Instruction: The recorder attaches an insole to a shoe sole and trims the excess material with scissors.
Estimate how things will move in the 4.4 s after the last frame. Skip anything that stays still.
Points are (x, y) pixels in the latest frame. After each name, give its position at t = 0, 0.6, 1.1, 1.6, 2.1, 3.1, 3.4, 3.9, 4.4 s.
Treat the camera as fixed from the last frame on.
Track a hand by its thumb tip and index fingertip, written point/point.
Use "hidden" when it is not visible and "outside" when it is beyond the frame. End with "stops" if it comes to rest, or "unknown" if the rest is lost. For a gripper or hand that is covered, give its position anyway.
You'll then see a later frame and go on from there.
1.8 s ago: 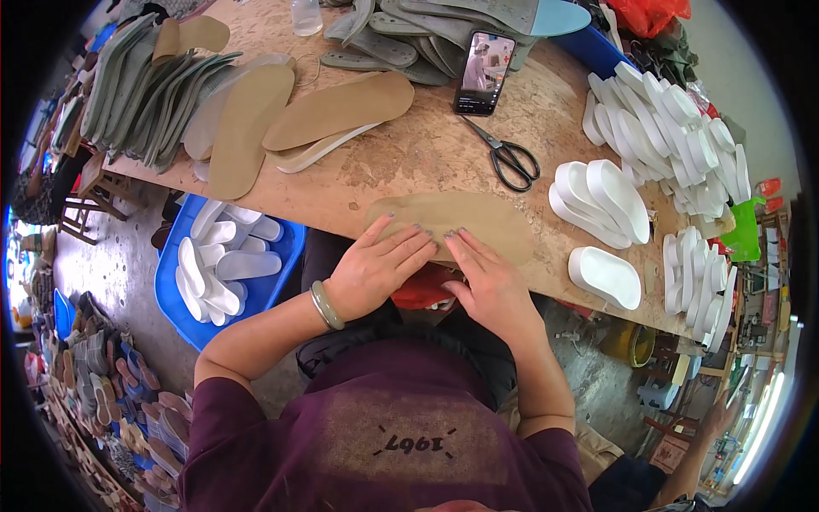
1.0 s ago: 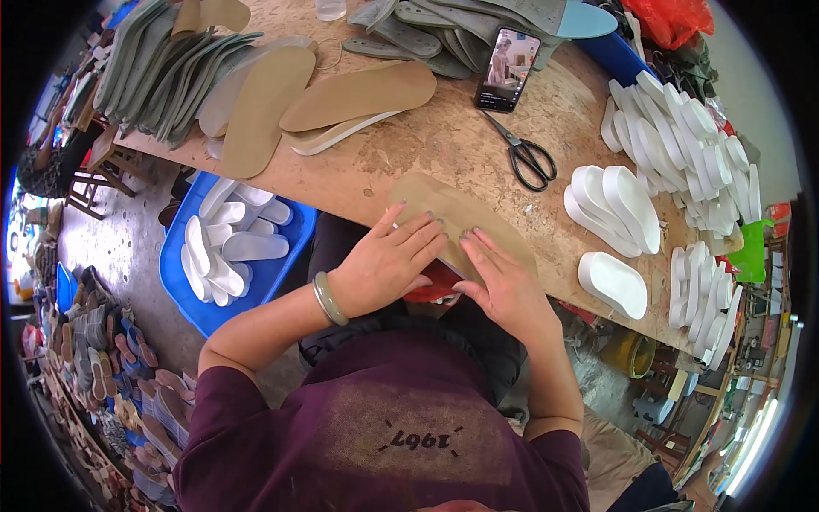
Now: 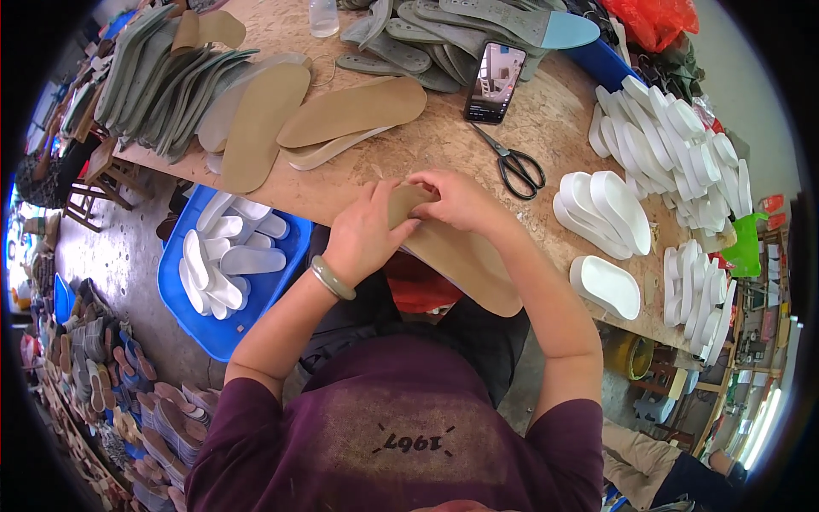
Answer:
left hand: (411, 223)/(394, 182) (429, 210)/(421, 192) (421, 200)/(414, 194) (418, 193)/(409, 193) (430, 201)/(418, 194) (446, 280)/(464, 268) (447, 284)/(462, 268) (453, 284)/(463, 271) (481, 250)/(486, 221)
right hand: (418, 214)/(408, 184) (443, 212)/(435, 189) (437, 206)/(435, 191) (431, 200)/(430, 190) (444, 214)/(446, 191) (486, 247)/(484, 230) (453, 292)/(468, 257) (509, 305)/(538, 275) (509, 247)/(518, 231)

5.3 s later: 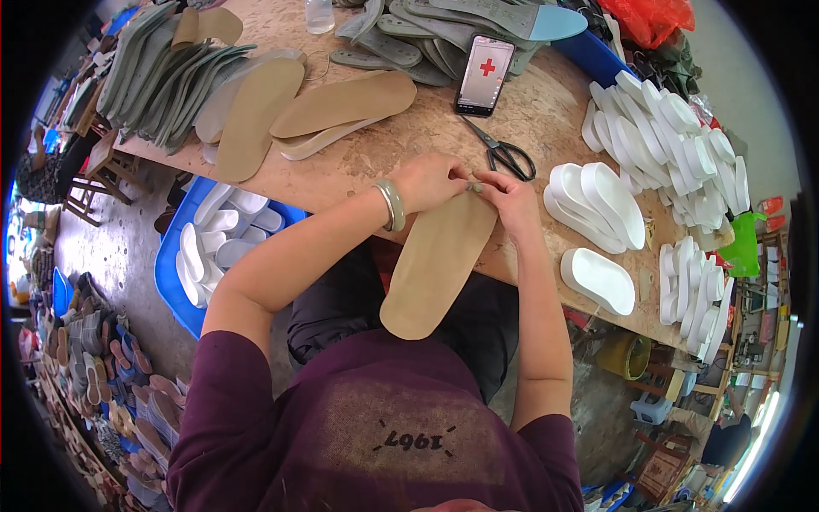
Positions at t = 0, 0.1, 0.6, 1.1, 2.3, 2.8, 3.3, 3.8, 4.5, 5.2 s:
tan insole on white shoe sole: (439, 259) (437, 258) (434, 247) (437, 230) (425, 231) (434, 226) (437, 227) (414, 217) (413, 224) (418, 223)
black scissors: (499, 151) (499, 151) (499, 151) (491, 148) (467, 193) (525, 170) (521, 169) (472, 220) (483, 203) (525, 188)
left hand: (463, 184)/(457, 179) (467, 185)/(462, 180) (452, 170)/(448, 171) (458, 268)/(457, 224) (424, 289)/(446, 254) (420, 288)/(446, 253) (420, 285)/(445, 253) (463, 293)/(462, 235) (454, 285)/(460, 242) (452, 283)/(461, 240)
right hand: (478, 188)/(476, 177) (482, 189)/(480, 175) (482, 173)/(482, 157) (506, 168)/(504, 142) (461, 202)/(459, 177) (511, 175)/(519, 154) (510, 167)/(513, 155) (471, 225)/(469, 206) (477, 223)/(470, 204) (509, 191)/(510, 186)

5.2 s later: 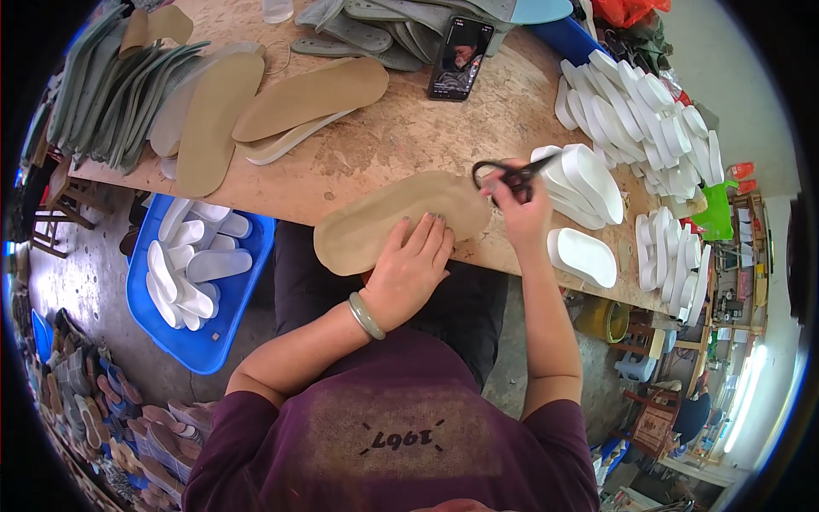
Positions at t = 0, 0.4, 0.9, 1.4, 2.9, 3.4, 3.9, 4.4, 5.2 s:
black scissors: (514, 177) (444, 210) (432, 229) (489, 202) (444, 213) (438, 244) (469, 202) (434, 212) (450, 166)
left hand: (441, 276)/(448, 233) (441, 276)/(448, 238) (439, 280)/(447, 241) (437, 274)/(444, 242) (432, 273)/(440, 247) (421, 265)/(428, 241) (419, 258)/(433, 236) (418, 257)/(430, 237) (431, 262)/(438, 235)
right hand: (494, 178)/(494, 173) (451, 213)/(434, 207) (446, 231)/(425, 219) (472, 206)/(471, 187) (447, 212)/(434, 195) (445, 243)/(427, 223) (450, 212)/(441, 189) (438, 199)/(431, 180) (430, 181)/(424, 159)

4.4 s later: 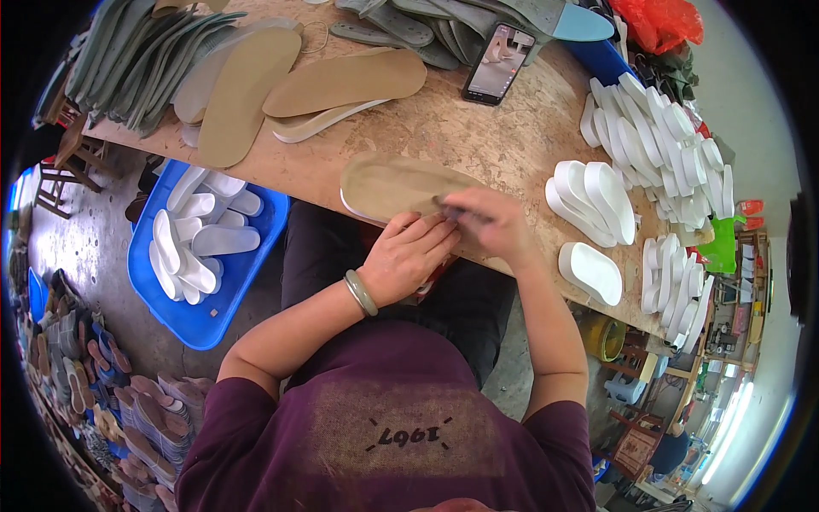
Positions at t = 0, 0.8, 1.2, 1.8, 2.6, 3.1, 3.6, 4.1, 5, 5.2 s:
black scissors: (458, 211) (479, 168) (439, 203) (432, 194) (488, 145) (465, 143) (437, 139) (429, 140) (394, 147) (416, 123)
left hand: (437, 254)/(451, 235) (449, 260)/(460, 235) (448, 264)/(459, 238) (450, 264)/(460, 236) (450, 262)/(460, 233) (451, 262)/(461, 234) (452, 264)/(460, 236) (451, 266)/(457, 238) (454, 294)/(470, 238) (455, 294)/(470, 236)
right hand: (463, 200)/(458, 179) (457, 180)/(455, 158) (444, 200)/(428, 184) (437, 195)/(419, 178) (467, 146)/(466, 132) (443, 148)/(443, 133) (422, 155)/(420, 138) (414, 152)/(414, 139) (411, 162)/(406, 138) (423, 139)/(425, 118)

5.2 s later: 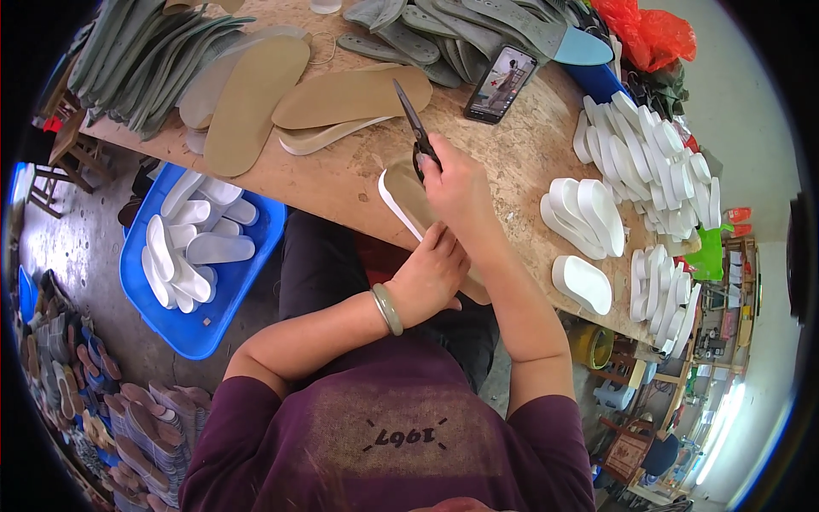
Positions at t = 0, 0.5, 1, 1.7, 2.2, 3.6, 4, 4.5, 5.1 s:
tan insole on white shoe sole: (422, 215) (421, 212) (419, 211) (440, 225) (440, 226) (441, 217) (436, 226) (438, 212) (433, 203)
black scissors: (421, 140) (413, 138) (412, 135) (395, 169) (396, 170) (540, 246) stops
left hand: (453, 305)/(468, 249) (453, 303)/(463, 247) (452, 300)/(462, 248) (463, 290)/(480, 255) (459, 290)/(477, 258) (419, 297)/(456, 273) (388, 302)/(434, 293) (443, 292)/(442, 240) (444, 256)/(452, 216)
right hand: (427, 156)/(430, 135) (418, 155)/(421, 137) (417, 154)/(421, 138) (415, 192)/(408, 166) (417, 192)/(411, 163) (536, 250)/(546, 227) (530, 252)/(543, 231) stops

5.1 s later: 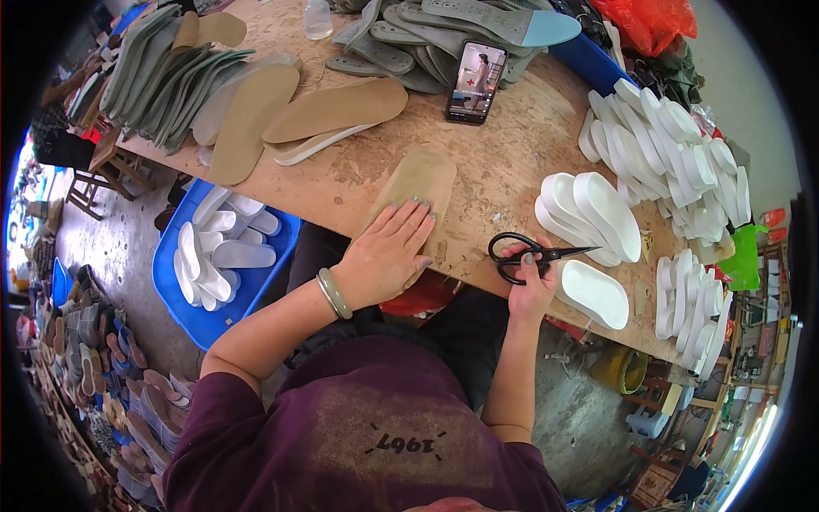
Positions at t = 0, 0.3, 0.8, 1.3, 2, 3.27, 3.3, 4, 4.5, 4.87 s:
tan insole on white shoe sole: (409, 205) (410, 208) (414, 203) (410, 207) (405, 205) (410, 220) (407, 223) (401, 218) (397, 229) (402, 223)
black scissors: (535, 256) (534, 252) (474, 165) (445, 137) (428, 132) (502, 173) (512, 175) (545, 204) (463, 225) (529, 188)
left hand: (423, 259)/(429, 218) (428, 262)/(430, 218) (437, 262)/(437, 218) (436, 266)/(437, 220) (435, 267)/(437, 225) (411, 287)/(415, 236) (399, 290)/(408, 243) (435, 275)/(440, 232) (458, 283)/(460, 235) (450, 274)/(462, 230)
right hand: (527, 256)/(535, 235) (524, 250)/(534, 230) (462, 165)/(462, 150) (439, 146)/(437, 135) (430, 154)/(435, 131) (496, 167)/(515, 141) (509, 170)/(531, 145) (530, 201)/(543, 177) (465, 234)/(455, 207) (505, 184)/(508, 169)

